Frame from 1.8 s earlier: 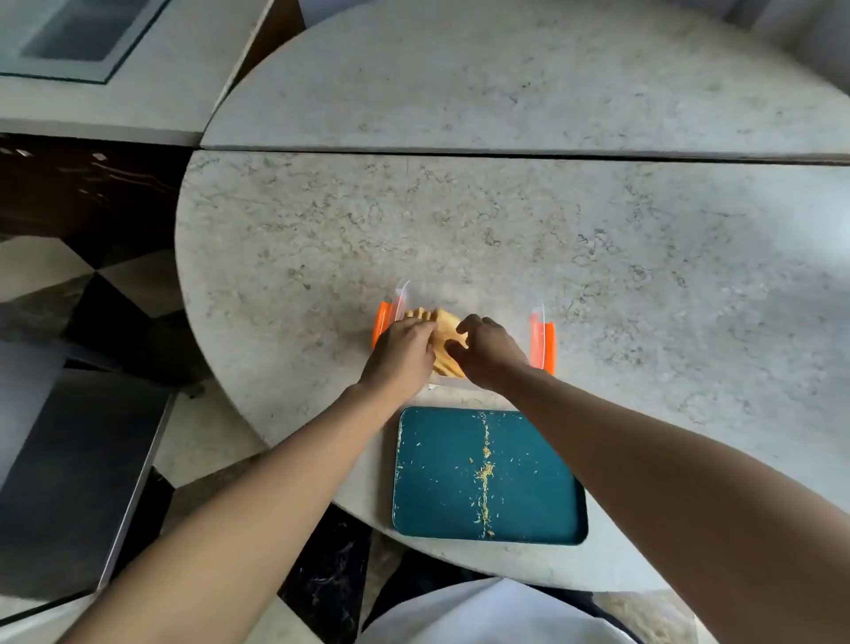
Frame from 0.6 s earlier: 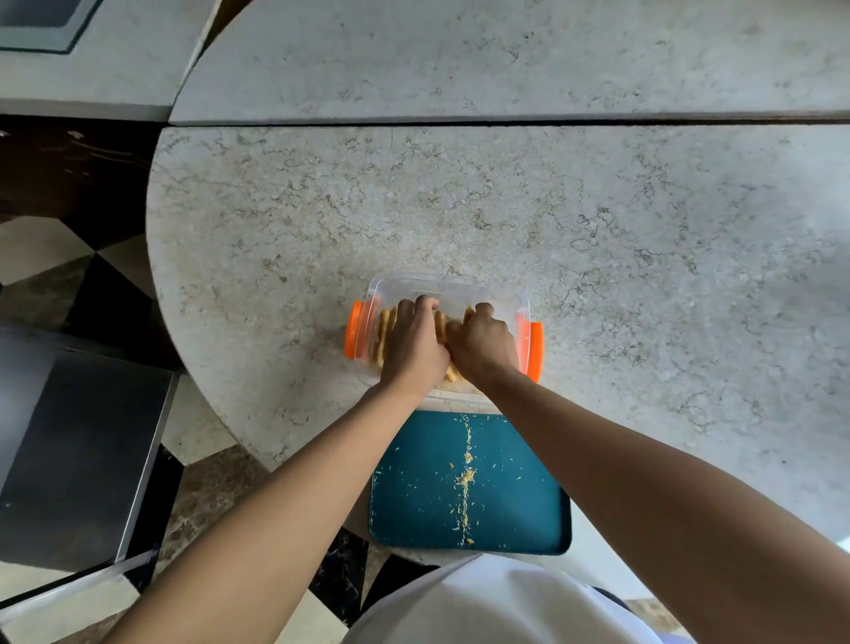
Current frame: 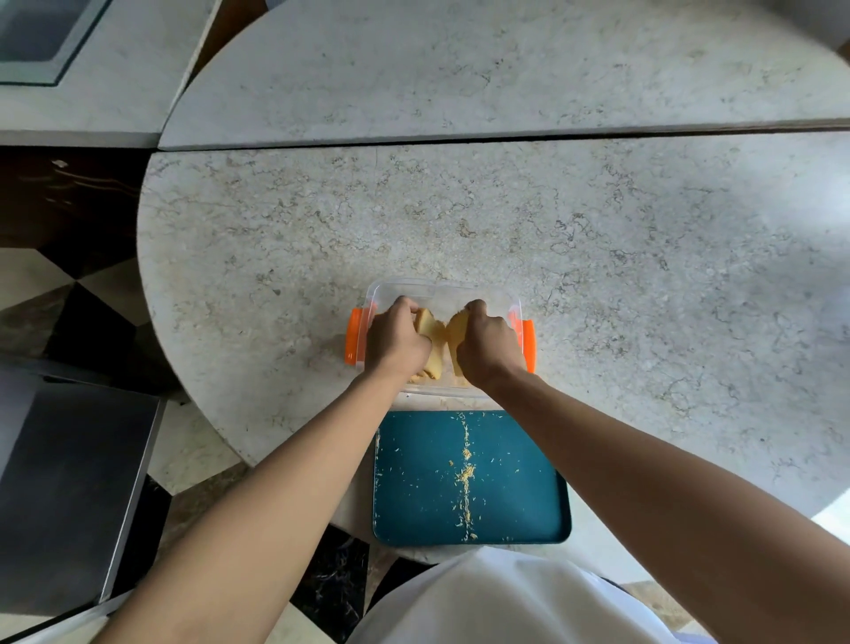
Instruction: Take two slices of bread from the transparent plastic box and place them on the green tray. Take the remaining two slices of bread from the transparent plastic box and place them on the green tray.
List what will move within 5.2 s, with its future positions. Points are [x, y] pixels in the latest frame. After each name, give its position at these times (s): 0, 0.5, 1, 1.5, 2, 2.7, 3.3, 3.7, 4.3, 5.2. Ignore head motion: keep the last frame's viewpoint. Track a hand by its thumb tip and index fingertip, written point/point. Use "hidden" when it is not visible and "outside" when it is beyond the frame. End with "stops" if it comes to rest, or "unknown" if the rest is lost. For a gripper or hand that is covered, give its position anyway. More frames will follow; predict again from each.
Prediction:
slice of bread: [428, 345] [394, 370] [421, 472] [432, 445] stops
slice of bread: [461, 340] [508, 372] [520, 459] [516, 440] stops
slice of bread: hidden hidden [389, 352] [389, 352] [389, 352] hidden hidden hidden [431, 364] [414, 441]
slice of bread: hidden hidden [408, 350] [408, 350] [408, 350] [408, 348] [414, 342] [428, 347] [458, 336] [544, 437]
left hand: [419, 341]/[421, 313] [373, 383]/[362, 349] [400, 484]/[387, 450] [417, 454]/[403, 420] [404, 431]/[414, 432] [410, 335]/[399, 314] [424, 323]/[409, 324] [433, 319]/[413, 317] [437, 339]/[432, 337] [397, 436]/[400, 418]
right hand: [478, 342]/[473, 321] [525, 384]/[527, 359] [533, 466]/[535, 444] [530, 444]/[545, 412] [507, 447]/[499, 432] [427, 351]/[425, 335] [417, 346]/[436, 337] [425, 334]/[440, 334] [457, 334]/[466, 318] [553, 438]/[547, 423]

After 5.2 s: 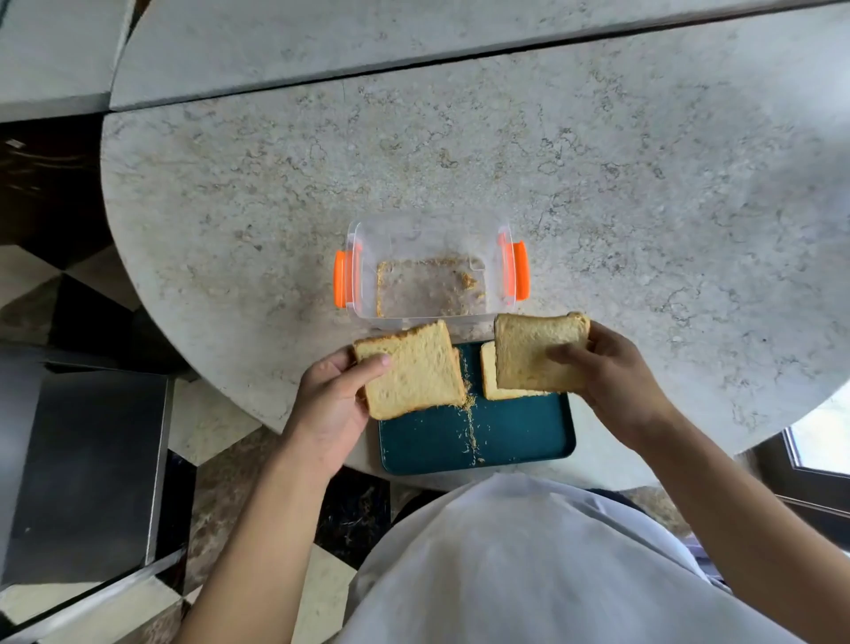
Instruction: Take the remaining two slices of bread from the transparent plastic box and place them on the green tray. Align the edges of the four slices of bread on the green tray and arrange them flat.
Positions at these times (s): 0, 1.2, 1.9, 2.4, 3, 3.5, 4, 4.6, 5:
slice of bread: [430, 379] [430, 379] [421, 376] [411, 377] stops
slice of bread: [409, 370] [425, 434] stops
slice of bread: [541, 352] [524, 419] stops
left hand: [391, 365]/[394, 350] [400, 392]/[389, 374] [399, 378]/[389, 358] [392, 390]/[380, 370] [390, 396]/[378, 376] [390, 420]/[387, 402] [400, 420]/[402, 406] [391, 428]/[399, 410] [416, 422]/[424, 411]
right hand: [549, 351]/[543, 338] [490, 382]/[491, 359] [440, 370]/[447, 345] [434, 374]/[436, 351] [440, 387]/[439, 363] [449, 426]/[444, 404] [457, 438]/[451, 412] [455, 424]/[447, 415] [477, 408]/[467, 401]

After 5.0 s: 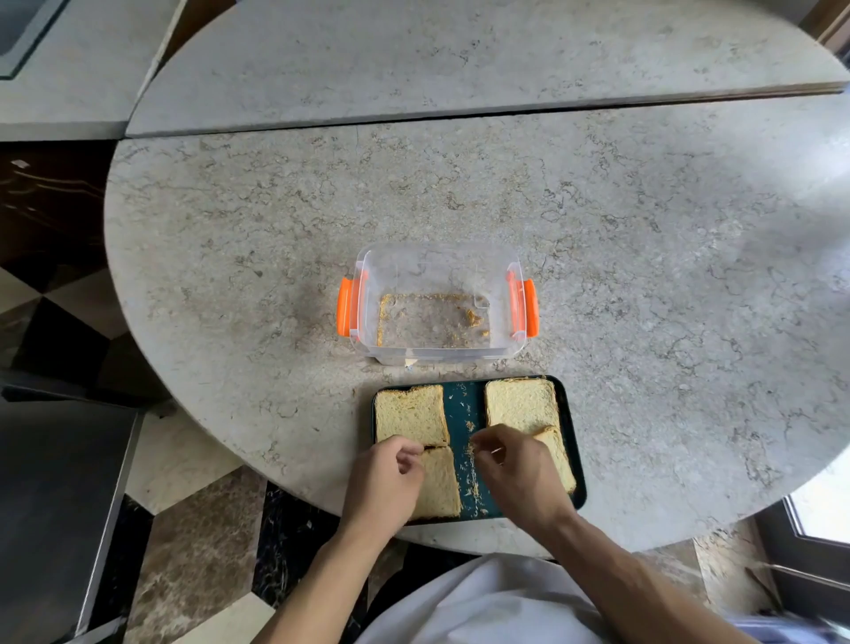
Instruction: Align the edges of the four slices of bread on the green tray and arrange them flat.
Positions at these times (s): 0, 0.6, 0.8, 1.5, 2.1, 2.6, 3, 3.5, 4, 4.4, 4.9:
slice of bread: [541, 463] [532, 469] [534, 460] [526, 477] [535, 474] [536, 476] [536, 476] [538, 467] [540, 470] stops
left hand: [415, 464]/[424, 452] [495, 457]/[481, 433] [499, 453]/[488, 434] [501, 459]/[490, 444] [495, 470]/[496, 460] [501, 445]/[492, 418] [502, 429]/[494, 398] [444, 476]/[450, 450] [442, 474]/[438, 427] [445, 476]/[439, 427] [457, 495]/[442, 439]
right hand: [483, 449]/[472, 441] [554, 462]/[565, 438] [554, 445]/[561, 427] [555, 460]/[555, 448] [562, 454]/[565, 442] [557, 455]/[562, 430] [545, 458]/[550, 429] [504, 463]/[497, 427] [505, 483]/[509, 436] [518, 491]/[514, 437] [515, 494]/[516, 439]

